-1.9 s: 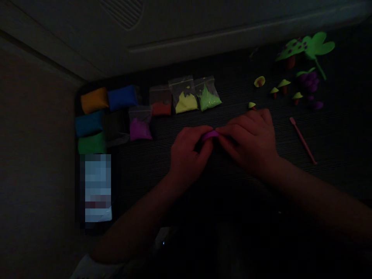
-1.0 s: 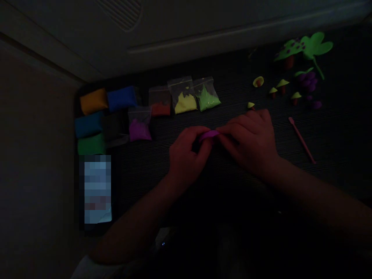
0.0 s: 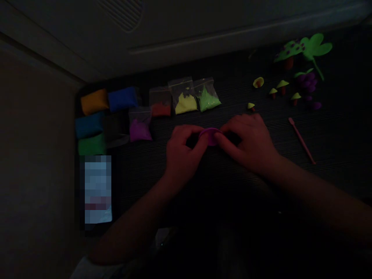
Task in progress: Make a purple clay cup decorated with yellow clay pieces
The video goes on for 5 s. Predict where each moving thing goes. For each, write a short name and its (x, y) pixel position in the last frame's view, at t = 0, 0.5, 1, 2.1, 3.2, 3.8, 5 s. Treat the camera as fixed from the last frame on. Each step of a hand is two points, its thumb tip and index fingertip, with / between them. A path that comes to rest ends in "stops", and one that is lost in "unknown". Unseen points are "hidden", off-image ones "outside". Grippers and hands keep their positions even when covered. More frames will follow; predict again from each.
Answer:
small yellow-capped clay mushroom: (251, 107) (251, 107) (251, 107) (251, 107) (217, 129) (208, 135) (207, 134)
left hand: (207, 135)/(205, 133) (197, 132)/(198, 129) (202, 136)/(200, 137) (202, 135)/(198, 138) (212, 144)/(208, 114) (210, 144)/(208, 115) (213, 143)/(209, 128)
right hand: (218, 136)/(221, 136) (226, 133)/(224, 132) (215, 148)/(212, 140) (218, 145)/(215, 138) (221, 134)/(218, 125) (211, 138)/(209, 131) (211, 136)/(209, 132)

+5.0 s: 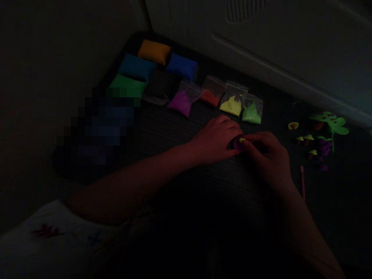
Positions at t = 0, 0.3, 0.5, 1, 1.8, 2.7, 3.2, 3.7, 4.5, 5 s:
purple clay disc: (238, 143) (238, 143) (238, 143) (237, 144) (255, 139) (254, 141) (253, 141) (249, 143) (243, 148) (239, 148)
small yellow-capped clay mushroom: (242, 141) (242, 141) (241, 141) (240, 141) (254, 132) (259, 133) (255, 133) (252, 135) (246, 144) (238, 143)
left hand: (241, 151)/(243, 137) (241, 150)/(242, 138) (242, 151)/(242, 137) (241, 151)/(242, 137) (250, 146)/(256, 127) (250, 129)/(252, 137) (246, 132)/(250, 135) (249, 138)/(251, 136) (240, 152)/(240, 141) (158, 125)/(143, 103)
right hand: (244, 144)/(242, 140) (244, 143)/(243, 139) (244, 144)/(241, 140) (242, 144)/(241, 140) (270, 146)/(275, 125) (273, 144)/(267, 132) (335, 136)/(329, 127) (321, 120)/(310, 120) (278, 151)/(281, 130) (277, 153)/(281, 134)

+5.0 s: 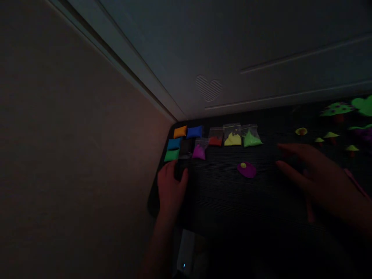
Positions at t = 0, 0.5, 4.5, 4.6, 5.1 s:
left hand: (188, 171)/(179, 161) (176, 179)/(162, 171) (215, 185)/(218, 181) (224, 173)/(226, 171) (233, 167)/(238, 162)
right hand: (279, 165)/(277, 147) (281, 164)/(278, 147) (271, 173)/(271, 156) (271, 172)/(268, 157) (254, 182)/(253, 162)

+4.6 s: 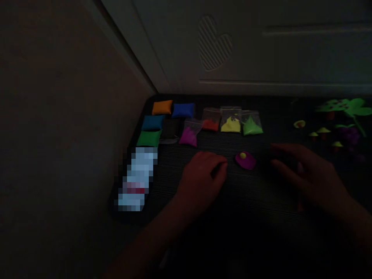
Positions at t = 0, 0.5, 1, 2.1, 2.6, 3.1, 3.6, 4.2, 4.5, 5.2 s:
purple clay disc: (245, 160) (245, 160) (249, 160) (271, 164) (269, 162) (266, 160) (269, 156) (267, 157) stops
small yellow-capped clay mushroom: (243, 157) (243, 157) (246, 156) (276, 161) (276, 157) (272, 157) (272, 154) stops
left hand: (226, 165)/(228, 162) (233, 157)/(237, 152) (239, 159)/(241, 154) (265, 154)/(267, 156) (260, 153)/(267, 155) (260, 152)/(263, 156) (266, 156)/(269, 151) (267, 160)/(270, 151) (266, 160)/(271, 152) (265, 154)/(265, 149)
right hand: (275, 165)/(272, 148) (257, 175)/(256, 153) (252, 169)/(252, 155) (279, 167)/(282, 157) (276, 164)/(277, 156) (273, 164)/(273, 157) (275, 162)/(273, 153) stops

